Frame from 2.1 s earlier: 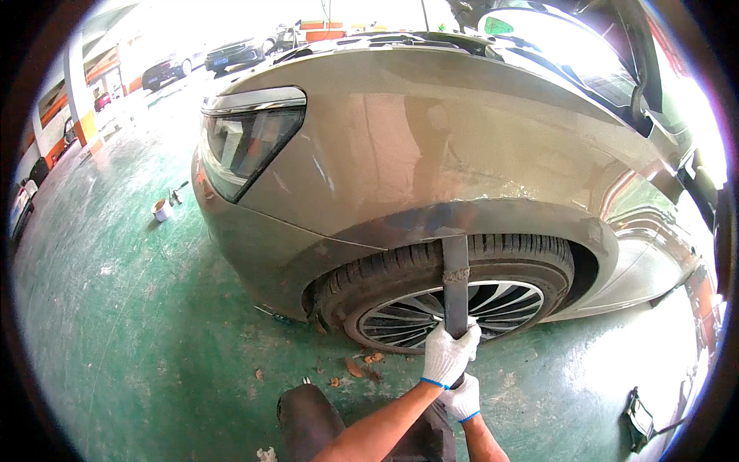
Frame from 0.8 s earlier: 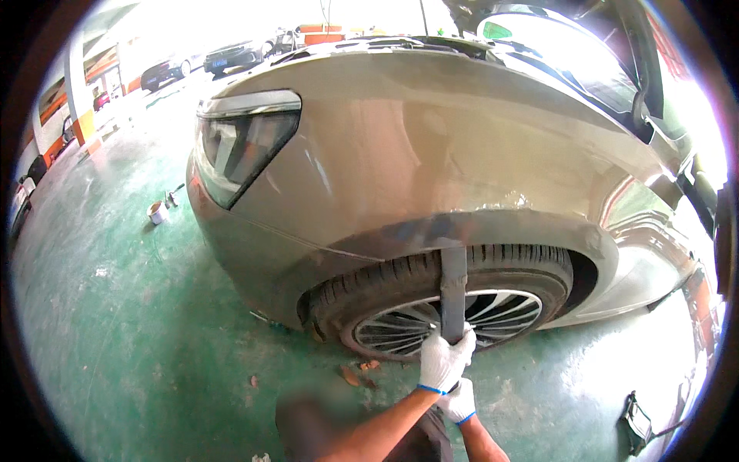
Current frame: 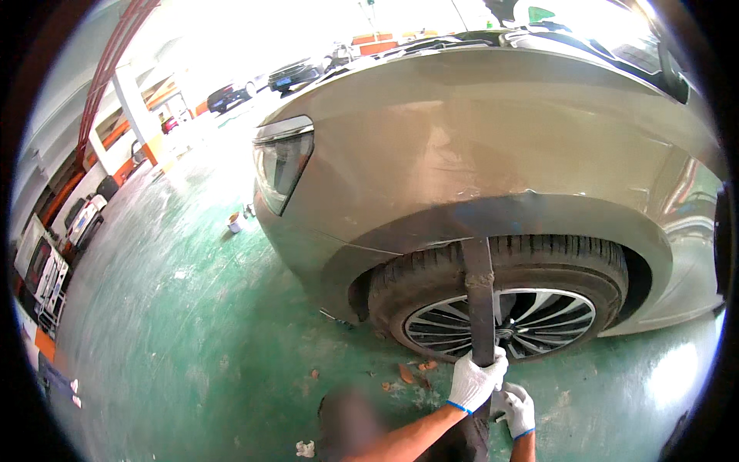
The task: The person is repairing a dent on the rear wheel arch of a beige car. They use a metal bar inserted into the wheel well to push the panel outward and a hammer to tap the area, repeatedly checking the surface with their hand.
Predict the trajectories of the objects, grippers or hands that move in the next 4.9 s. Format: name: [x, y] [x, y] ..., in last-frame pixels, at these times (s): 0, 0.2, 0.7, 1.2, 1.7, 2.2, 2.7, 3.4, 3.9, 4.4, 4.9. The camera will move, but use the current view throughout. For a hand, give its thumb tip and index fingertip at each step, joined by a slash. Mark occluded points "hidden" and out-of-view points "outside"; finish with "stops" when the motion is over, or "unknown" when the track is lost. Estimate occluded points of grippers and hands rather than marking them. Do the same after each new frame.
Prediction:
flat metal pry bar: [482, 320] [483, 320] [491, 315] [521, 319] [520, 323] [522, 327] [514, 322] [512, 320] [502, 273] [480, 256] [467, 257]
metal body hammer: [499, 407] [510, 424] [509, 421] [621, 347] [518, 189] [519, 195] [527, 176] [512, 169] [490, 328] [441, 270] [468, 291]
left hand: [505, 360]/[504, 357] [508, 360]/[506, 356] [510, 362]/[507, 358] [523, 361]/[520, 361] [521, 360]/[515, 366] [526, 362]/[517, 372] [520, 363]/[516, 360] [519, 365]/[516, 361] [509, 367]/[506, 364] [501, 371]/[495, 366] [500, 367]/[495, 370]
right hand: [500, 404]/[504, 394] [509, 429]/[517, 426] [509, 430]/[512, 431] [591, 369]/[596, 348] [503, 239]/[519, 217] [497, 235]/[516, 216] [503, 221]/[522, 207] [500, 209]/[519, 196] [478, 339]/[499, 318] [445, 299]/[479, 296] [460, 309]/[488, 286]

